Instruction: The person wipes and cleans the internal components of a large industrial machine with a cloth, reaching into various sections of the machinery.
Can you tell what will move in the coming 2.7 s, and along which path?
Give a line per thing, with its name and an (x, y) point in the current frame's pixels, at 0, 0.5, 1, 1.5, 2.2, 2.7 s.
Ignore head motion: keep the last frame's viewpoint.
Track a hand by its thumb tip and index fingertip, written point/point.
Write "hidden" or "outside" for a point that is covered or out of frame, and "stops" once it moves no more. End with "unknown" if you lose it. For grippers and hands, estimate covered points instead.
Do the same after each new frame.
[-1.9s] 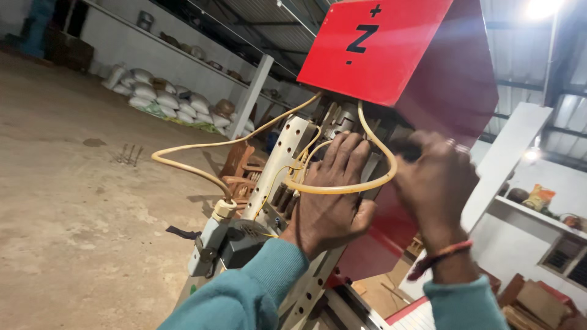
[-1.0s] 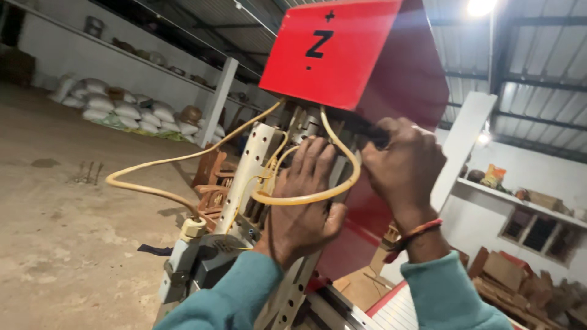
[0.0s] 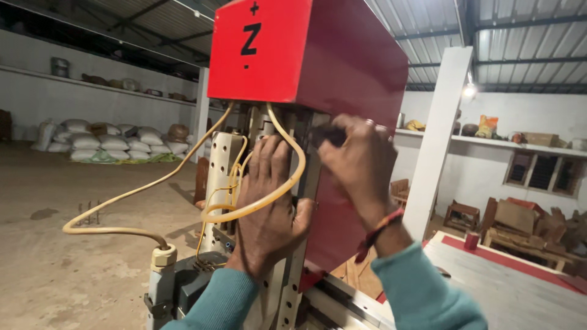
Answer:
small dark cloth: (329, 137) (325, 133) (321, 148) (332, 133) (334, 129) (365, 174)
left hand: (302, 200)/(283, 140) (293, 204)/(281, 143) (296, 202)/(284, 142) (296, 203)/(284, 144) (297, 205)/(287, 148) (325, 238)/(311, 183)
right hand: (318, 135)/(331, 128) (317, 134)/(323, 127) (309, 143)/(321, 146) (317, 127)/(327, 129) (324, 129)/(332, 129) (339, 180)/(343, 182)

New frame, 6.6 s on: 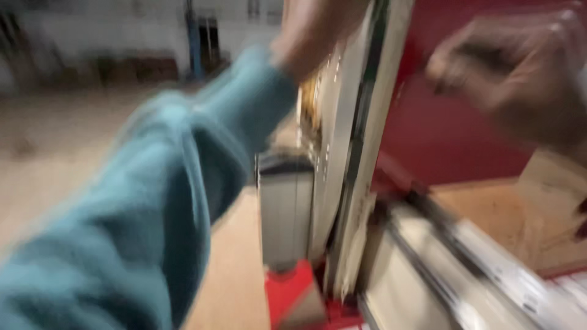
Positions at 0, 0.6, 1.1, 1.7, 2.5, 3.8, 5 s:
small dark cloth: (482, 59) outside (527, 20) (545, 37) hidden hidden hidden
right hand: (444, 59)/(440, 68) outside (477, 26)/(464, 42) (494, 42)/(470, 42) (447, 77)/(436, 82) (469, 43)/(471, 28) (464, 63)/outside

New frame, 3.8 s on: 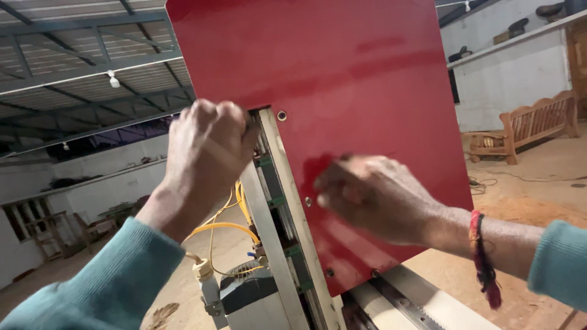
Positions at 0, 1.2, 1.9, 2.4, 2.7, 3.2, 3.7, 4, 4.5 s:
left hand: (257, 127)/(240, 138) (260, 131)/(240, 135) (263, 133)/(243, 140) (258, 129)/(236, 138) (259, 131)/(239, 139) (261, 127)/(242, 135) (247, 108)/(230, 115) (234, 141)/(250, 128) (227, 136)/(253, 118)
right hand: (322, 203)/(324, 188) (335, 209)/(312, 138) (336, 208)/(315, 136) (334, 209)/(312, 137) (335, 208)/(313, 136) (336, 207)/(314, 135) (336, 210)/(317, 137) (341, 211)/(318, 140) (339, 212)/(316, 146)

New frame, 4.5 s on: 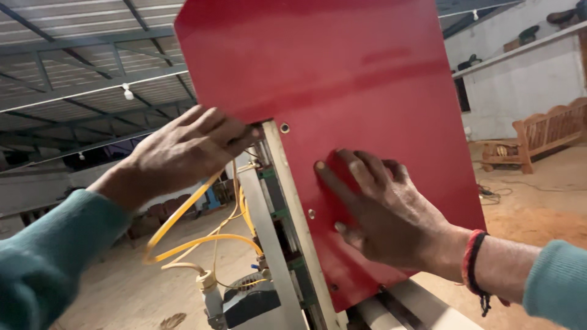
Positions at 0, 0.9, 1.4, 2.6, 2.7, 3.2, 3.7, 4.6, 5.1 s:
yellow plastic hose: (150, 258) (150, 258) (150, 258) (152, 256) (147, 256) (134, 227) (142, 259) stops
left hand: (229, 151)/(256, 133) (224, 156)/(248, 131) (230, 154)/(258, 130) (213, 201)/(218, 189) (190, 163)/(187, 150) (253, 133)/(262, 122) (254, 266)/(249, 241) (221, 137)/(248, 125) (226, 149)/(248, 134)
right hand: (342, 228)/(318, 161) (340, 233)/(323, 162) (339, 236)/(322, 163) (336, 237)/(328, 167) (337, 237)/(327, 169) (337, 238)/(319, 168) (333, 240)/(323, 171) (335, 245)/(323, 177) (335, 245)/(323, 177)

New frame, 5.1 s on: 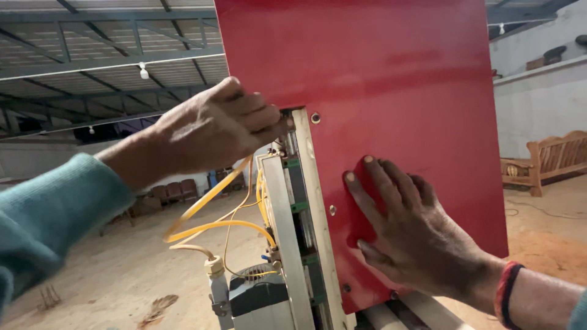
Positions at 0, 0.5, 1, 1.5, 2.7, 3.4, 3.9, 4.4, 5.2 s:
left hand: (258, 136)/(284, 123) (261, 126)/(284, 118) (257, 136)/(273, 124) (260, 139)/(277, 132) (211, 124)/(228, 121) (251, 125)/(260, 118) (256, 132)/(282, 124) (254, 129)/(265, 122) (257, 135)/(268, 132)
right hand: (358, 247)/(354, 176) (360, 249)/(355, 175) (359, 250)/(356, 175) (355, 249)/(354, 176) (362, 257)/(358, 183) (362, 253)/(357, 181) (361, 252)/(356, 180) (362, 254)/(354, 181) (363, 261)/(357, 183)

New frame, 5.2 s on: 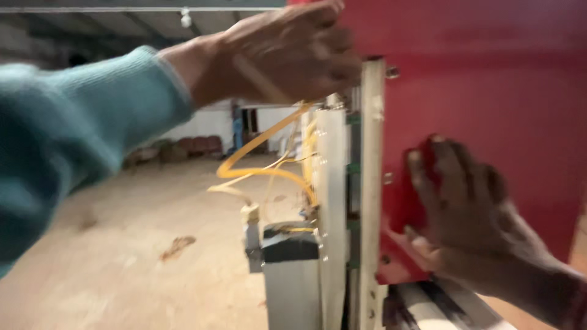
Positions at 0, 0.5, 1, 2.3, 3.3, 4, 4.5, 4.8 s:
left hand: (327, 77)/(341, 76) (340, 56)/(356, 65) (335, 75)/(340, 65) (322, 81)/(319, 82) (329, 78)/(332, 72) (324, 78)/(335, 75) (335, 77)/(339, 80) (351, 50)/(351, 66)
right hand: (406, 237)/(423, 154) (412, 233)/(422, 155) (409, 231)/(422, 154) (405, 226)/(422, 151) (398, 226)/(423, 152) (401, 229)/(427, 149) (399, 229)/(428, 149) (401, 213)/(422, 136)

